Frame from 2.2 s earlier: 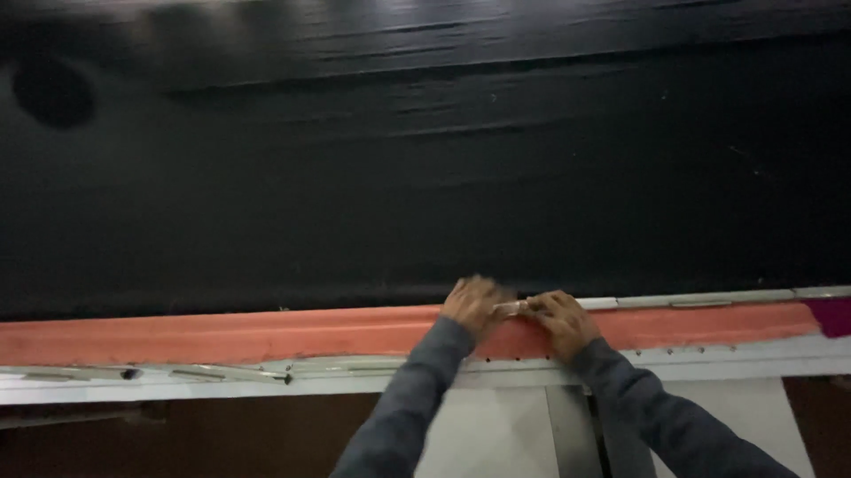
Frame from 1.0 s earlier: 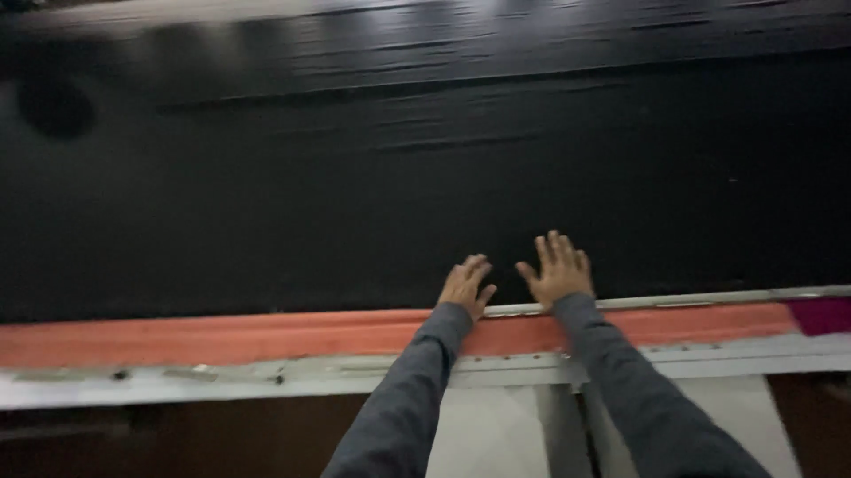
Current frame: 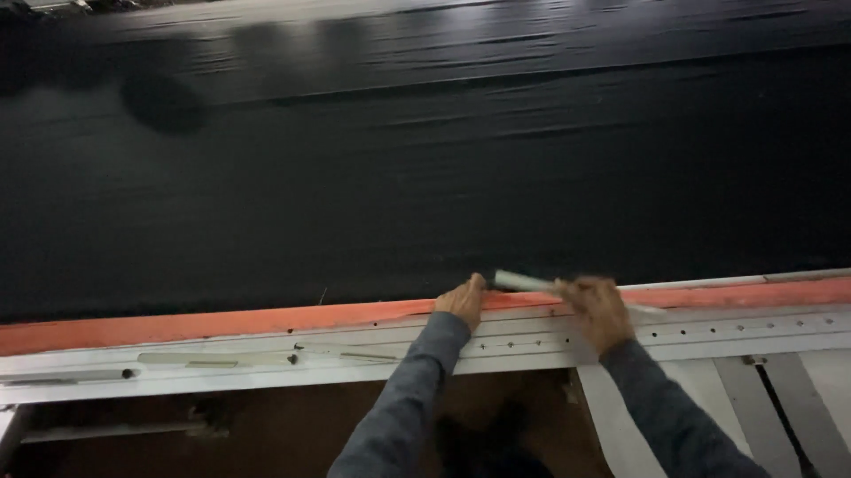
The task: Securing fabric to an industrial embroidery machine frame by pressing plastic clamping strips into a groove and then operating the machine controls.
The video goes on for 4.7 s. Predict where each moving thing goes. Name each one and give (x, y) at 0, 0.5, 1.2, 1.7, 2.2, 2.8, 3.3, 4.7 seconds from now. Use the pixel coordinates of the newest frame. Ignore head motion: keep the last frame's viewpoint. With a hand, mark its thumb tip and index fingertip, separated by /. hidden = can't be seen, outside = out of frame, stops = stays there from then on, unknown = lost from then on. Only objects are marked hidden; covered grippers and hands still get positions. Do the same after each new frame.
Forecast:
white plastic clamping strip: (574, 291) (516, 277) (520, 296) (526, 296) (533, 294) (516, 296) stops
white plastic clamping strip: (366, 353) (366, 353) (366, 353) (366, 353) (366, 353) (366, 353) (397, 346) (351, 306)
long orange fabric strip: (432, 309) (424, 320) (429, 321) (427, 325) (427, 325) (379, 323) (297, 324) (291, 331)
left hand: (479, 299)/(481, 288) (487, 328)/(488, 322) (491, 341)/(487, 337) (503, 262)/(465, 243) (504, 263)/(468, 241) (411, 327)/(420, 314) (325, 340)/(328, 321) (306, 347)/(311, 341)
right hand: (569, 302)/(561, 287) (498, 281)/(494, 276) (527, 306)/(506, 304) (514, 314)/(505, 309) (515, 262)/(538, 230) (455, 313)/(449, 274) (382, 341)/(373, 334) (343, 313)/(331, 310)

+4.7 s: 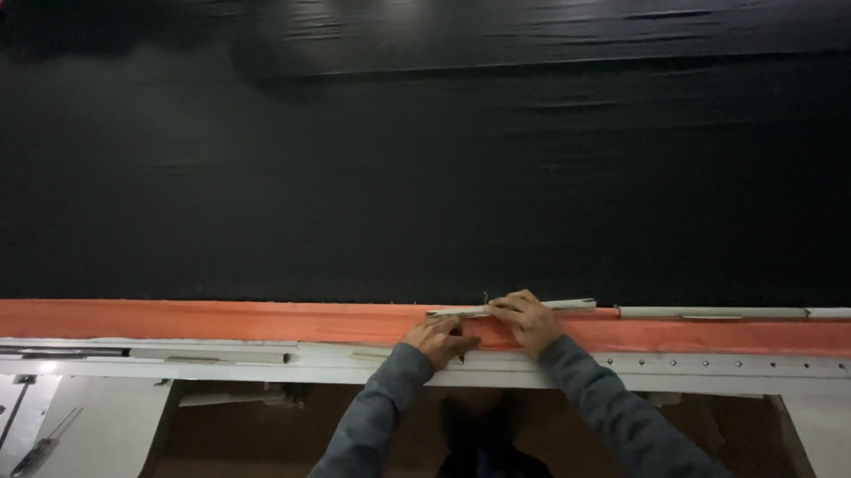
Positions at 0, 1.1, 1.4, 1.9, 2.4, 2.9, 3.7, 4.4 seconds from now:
white plastic clamping strip: (512, 308) (528, 315) (524, 316) (564, 306) stops
white plastic clamping strip: (362, 353) (362, 353) (362, 353) (362, 353) (362, 353) (380, 350) (390, 338) (387, 278)
long orange fabric strip: (439, 328) (499, 337) (499, 337) (499, 337) (398, 327) (362, 319) (365, 311) (337, 313)
left hand: (466, 348)/(470, 342) (519, 268)/(484, 244) (520, 271)/(485, 246) (506, 294)/(502, 267) (386, 328)/(390, 318) (340, 334)/(338, 327) (340, 321)/(345, 301) (336, 312)/(349, 308)
right hand: (503, 315)/(488, 311) (530, 291)/(524, 284) (527, 281)/(547, 250) (532, 277)/(546, 253) (395, 344)/(393, 312) (352, 362)/(351, 353) (377, 349)/(355, 334) (372, 279)/(358, 271)

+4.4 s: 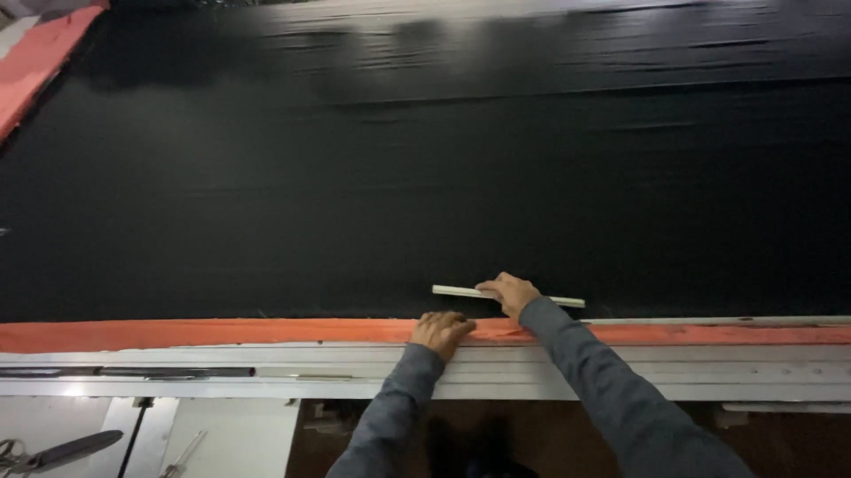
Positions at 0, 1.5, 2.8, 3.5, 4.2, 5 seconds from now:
white plastic clamping strip: (508, 295) (507, 325) (524, 322) stops
white plastic clamping strip: (326, 373) (326, 373) (326, 373) (383, 348) (346, 322) (353, 324)
long orange fabric strip: (459, 331) (477, 352) (411, 349) (339, 342) (322, 348) (334, 350)
left hand: (465, 329)/(475, 325) (485, 306)/(477, 295) (378, 352)/(381, 347) (300, 344)/(305, 334) (303, 362)/(307, 353) (328, 302)/(328, 289)
right hand: (494, 295)/(476, 288) (509, 336)/(489, 330) (454, 311)/(454, 292) (367, 357)/(365, 351) (336, 331)/(318, 319) (355, 341)/(344, 338)

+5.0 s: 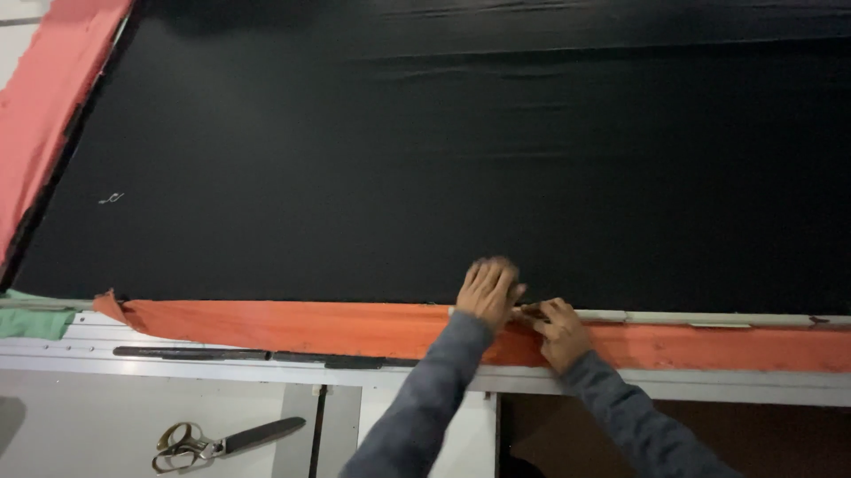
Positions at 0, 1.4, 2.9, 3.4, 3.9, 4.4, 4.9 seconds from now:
white plastic clamping strip: (539, 315) (563, 309) stops
black plastic clamping strip: (346, 360) (346, 360) (376, 287) (373, 308) (371, 310) (366, 307) (364, 311)
long orange fabric strip: (519, 343) (434, 337) (337, 341) (308, 343) stops
left hand: (520, 292)/(512, 276) (377, 349)/(370, 334) (318, 336)/(329, 332) (309, 309)/(316, 303) (348, 276)/(340, 251) (350, 273)/(332, 244) (349, 276)/(329, 244)
right hand: (545, 334)/(528, 329) (433, 311)/(437, 285) (357, 293)/(346, 281) (373, 325)/(352, 302) (370, 316)/(357, 316) (357, 264)/(363, 254) (362, 264)/(392, 235)

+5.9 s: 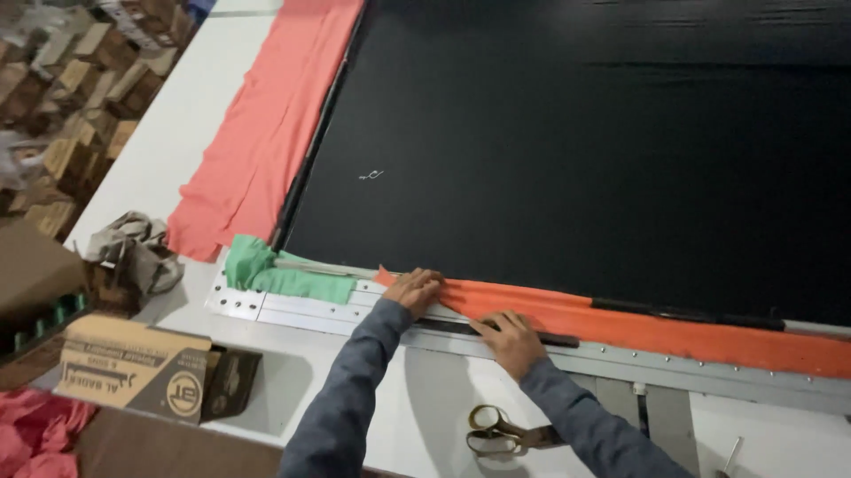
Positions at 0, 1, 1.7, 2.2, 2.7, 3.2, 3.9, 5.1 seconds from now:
black plastic clamping strip: (495, 332) (504, 287) (495, 282) (498, 279) (505, 276) (481, 288) hidden hidden
left hand: (440, 297)/(437, 298) (491, 263)/(492, 243) (485, 249)/(463, 218) (492, 245)/(468, 215) (493, 239)/(473, 213) (613, 306)/(589, 277) outside outside
right hand: (480, 337)/(469, 323) (493, 293)/(477, 283) (498, 248)/(501, 239) (502, 241)/(531, 218) (518, 255)/(536, 232) (615, 320)/(634, 292) outside outside

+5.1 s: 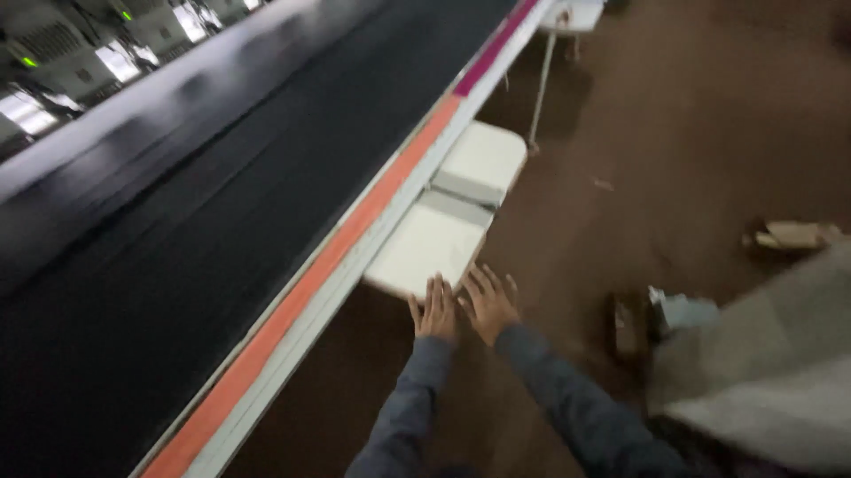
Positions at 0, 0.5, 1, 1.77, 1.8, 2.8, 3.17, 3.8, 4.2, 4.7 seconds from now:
left hand: (450, 315)/(445, 284) (766, 203)/(766, 186) outside outside outside outside outside outside outside outside
right hand: (457, 298)/(464, 280) (795, 190)/(785, 185) outside outside outside outside outside outside outside outside

